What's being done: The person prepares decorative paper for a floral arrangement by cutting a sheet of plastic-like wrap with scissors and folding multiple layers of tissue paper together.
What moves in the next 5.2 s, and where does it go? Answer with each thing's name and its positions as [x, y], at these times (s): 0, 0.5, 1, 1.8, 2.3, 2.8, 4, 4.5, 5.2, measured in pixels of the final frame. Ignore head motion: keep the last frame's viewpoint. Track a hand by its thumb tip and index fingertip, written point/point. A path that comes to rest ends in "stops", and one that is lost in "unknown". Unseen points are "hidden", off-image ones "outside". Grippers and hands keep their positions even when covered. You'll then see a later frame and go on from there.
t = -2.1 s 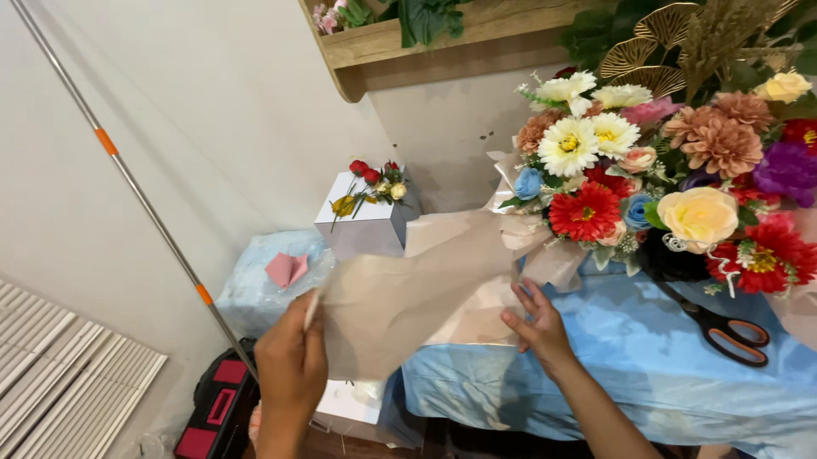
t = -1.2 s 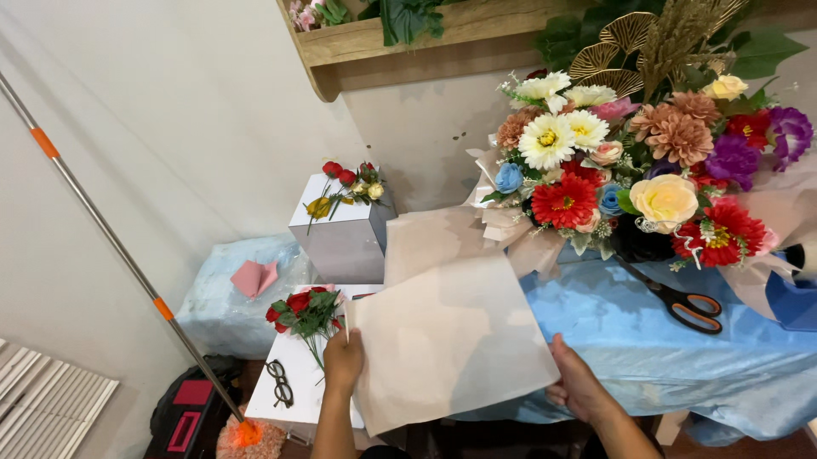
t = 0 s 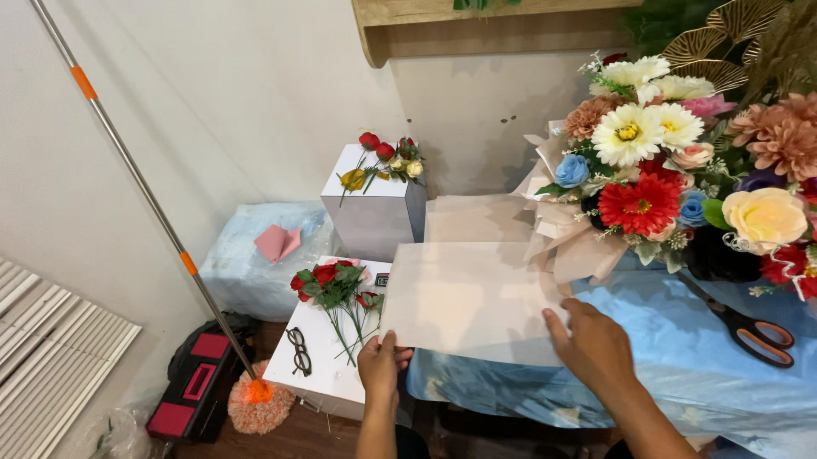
translucent pale pink wrapping sheet: [475, 301] [472, 302] [480, 306] [491, 307] [504, 303] [500, 297] [506, 292] [504, 276] [512, 278]
left hand: [391, 332]/[395, 343] [377, 331]/[386, 361] [386, 321]/[398, 348] [421, 281]/[437, 301] [483, 246]/[489, 264] [505, 327]/[490, 300] [517, 316]/[500, 291] [521, 309]/[499, 286] [511, 307]/[506, 283]
right hand: [549, 313]/[568, 310] [464, 324]/[462, 292] [461, 323]/[462, 294] [505, 298]/[495, 279] [535, 308]/[525, 294] [530, 316]/[524, 291] [547, 301]/[541, 293] [527, 264]/[535, 270] [488, 348]/[504, 309]

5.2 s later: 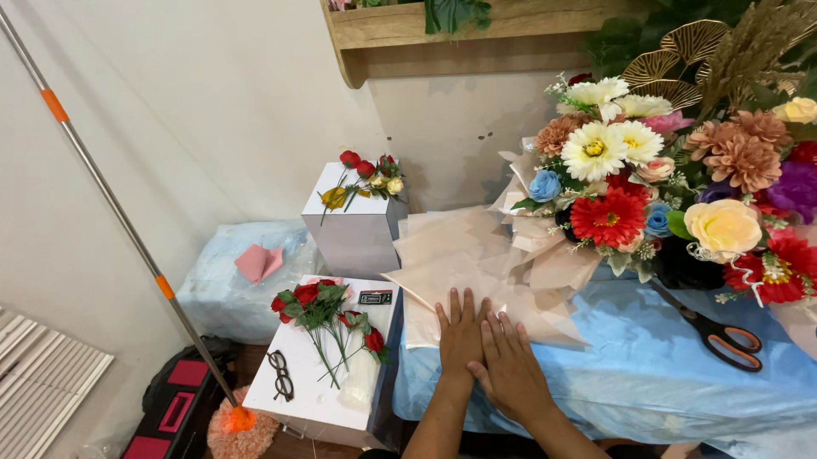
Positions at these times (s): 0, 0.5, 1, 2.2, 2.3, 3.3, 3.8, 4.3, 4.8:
translucent pale pink wrapping sheet: [492, 293] [497, 308] [504, 307] [502, 309] [503, 310] [506, 314] [506, 322] [519, 328] [507, 348]
left hand: [492, 322]/[486, 298] [489, 321]/[482, 299] [486, 329]/[485, 307] [487, 337]/[493, 320] [488, 337]/[493, 319] [447, 337]/[427, 310] [493, 414]/[491, 392] [497, 384]/[489, 361] [484, 372]/[489, 361]
right hand: [470, 365]/[484, 325] [479, 372]/[497, 337] [520, 359]/[519, 335] [514, 376]/[531, 340] [529, 381]/[546, 345] [512, 369]/[526, 335] [519, 372]/[524, 348] [538, 359]/[531, 342] [526, 413]/[521, 401]

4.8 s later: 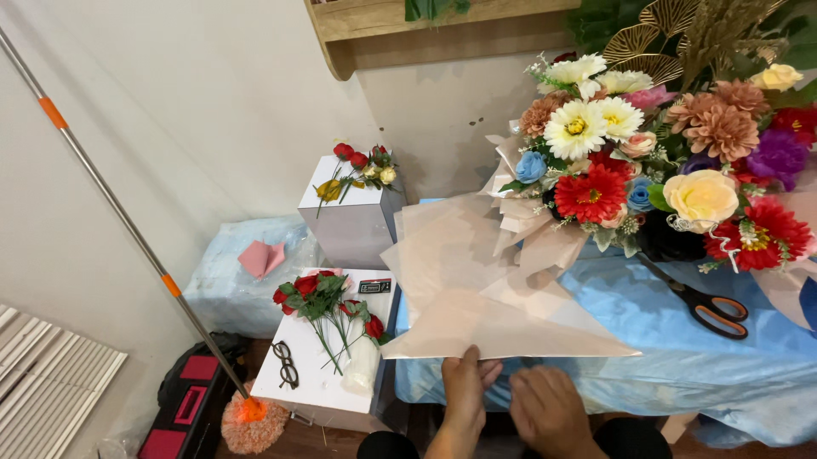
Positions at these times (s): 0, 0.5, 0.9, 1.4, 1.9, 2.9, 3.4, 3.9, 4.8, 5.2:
translucent pale pink wrapping sheet: [498, 324] [498, 336] [509, 341] [526, 336] [513, 331] [518, 332] [513, 332] [518, 335] [507, 339] [503, 344]
left hand: [475, 347]/[481, 337] [469, 374]/[463, 362] [461, 387]/[431, 353] [488, 382]/[486, 343] [474, 357]/[448, 332] [483, 368]/[483, 340] [474, 366]/[458, 339] [481, 370]/[464, 343] [477, 365]/[472, 350] [461, 354]/[461, 340]
right hand: [515, 384]/[510, 372] [547, 357]/[550, 341] [535, 365]/[533, 350] [525, 358]/[521, 346] [517, 353]/[511, 337] [513, 379]/[508, 356] [539, 351]/[531, 337] [548, 345]/[530, 333] [559, 340]/[549, 325] [563, 334]/[551, 321]

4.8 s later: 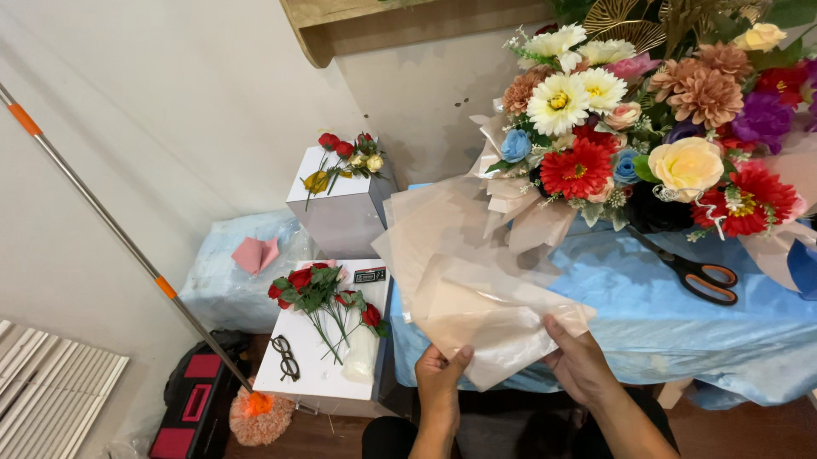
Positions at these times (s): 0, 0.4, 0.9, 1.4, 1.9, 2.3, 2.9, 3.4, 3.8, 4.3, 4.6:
translucent pale pink wrapping sheet: [498, 319] [494, 324] [491, 328] [498, 307] [513, 303] [508, 306] [513, 318] [525, 322] [517, 315] stops
left hand: [469, 346]/[464, 331] [452, 336]/[453, 323] [441, 339]/[441, 325] [456, 339]/[458, 323] [490, 346]/[491, 341] [485, 348]/[484, 346] [490, 362]/[489, 361] [494, 367]/[488, 352] [487, 355]/[488, 353] [483, 352]/[447, 336] [468, 295]/[462, 270]
right hand: [549, 317]/[539, 302] [553, 311]/[541, 298] [543, 324]/[530, 311] [547, 310]/[536, 301] [542, 336]/[544, 301] [528, 327]/[527, 327] [514, 345]/[523, 333] [516, 341]/[520, 336] [526, 339]/[528, 339] [521, 342]/[513, 343] [526, 348]/[519, 348]

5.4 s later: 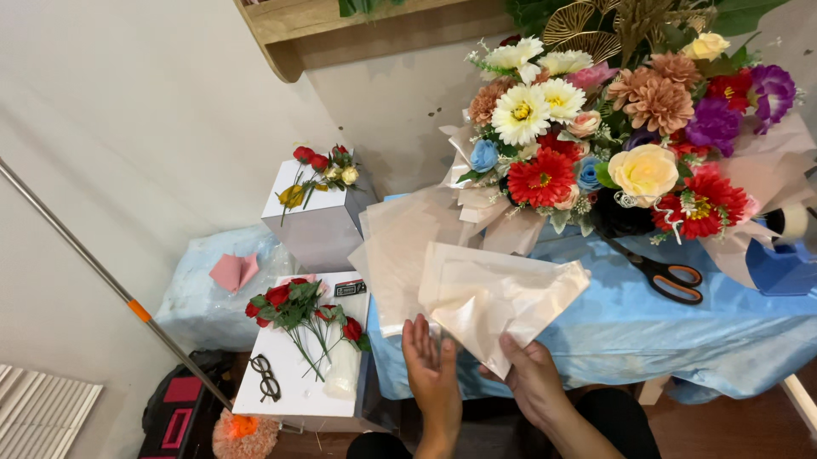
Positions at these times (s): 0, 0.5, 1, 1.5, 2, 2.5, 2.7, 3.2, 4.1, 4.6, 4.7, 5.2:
translucent pale pink wrapping sheet: [498, 300] [486, 306] [480, 306] [490, 292] [490, 289] [494, 289] [486, 294] [501, 300] [514, 292] stops
left hand: [443, 336]/[406, 317] [438, 322]/[441, 301] [435, 321]/[440, 306] [461, 336]/[450, 318] [449, 331]/[461, 337] [444, 324]/[447, 328] [456, 323]/[453, 310] [487, 348]/[469, 318] [477, 354]/[466, 329] [479, 358]/[475, 334] [482, 358]/[467, 329] [481, 355]/[490, 363]
right hand: [502, 335]/[490, 331] [494, 339]/[484, 333] [498, 330]/[490, 346] [494, 325]/[496, 315] [485, 326]/[485, 321] [487, 329]/[491, 318] [486, 330]/[488, 323] [492, 335]/[486, 338] [478, 334]/[477, 326] [474, 340]/[469, 330] stops

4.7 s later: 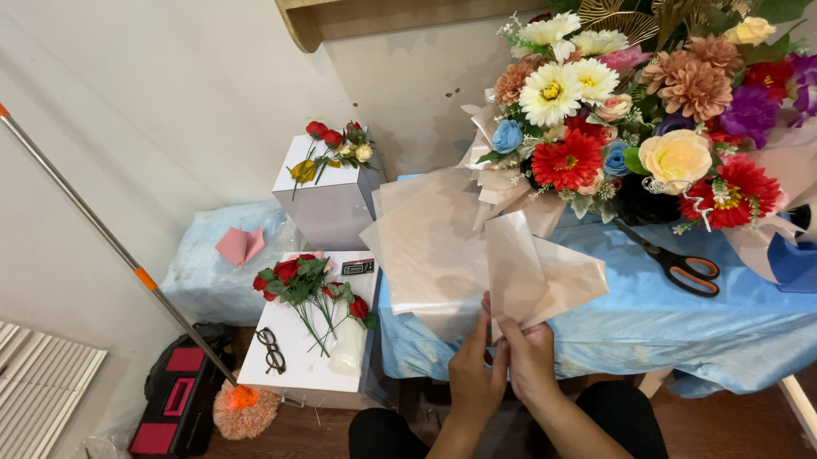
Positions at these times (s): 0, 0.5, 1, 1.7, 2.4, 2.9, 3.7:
translucent pale pink wrapping sheet: [536, 275] [535, 282] [542, 300] [684, 363] [683, 360] [779, 377] outside
left hand: [500, 341]/[486, 311] [499, 338]/[506, 346] [537, 361]/[529, 337] [664, 389]/[646, 386] [645, 375]/[632, 388] [726, 391]/[715, 411] outside/[808, 313]
right hand: [492, 323]/[486, 312] [493, 326]/[483, 312] [541, 332]/[537, 311] [672, 385]/[686, 357] [648, 398]/[677, 357] [716, 395]/[750, 339] outside

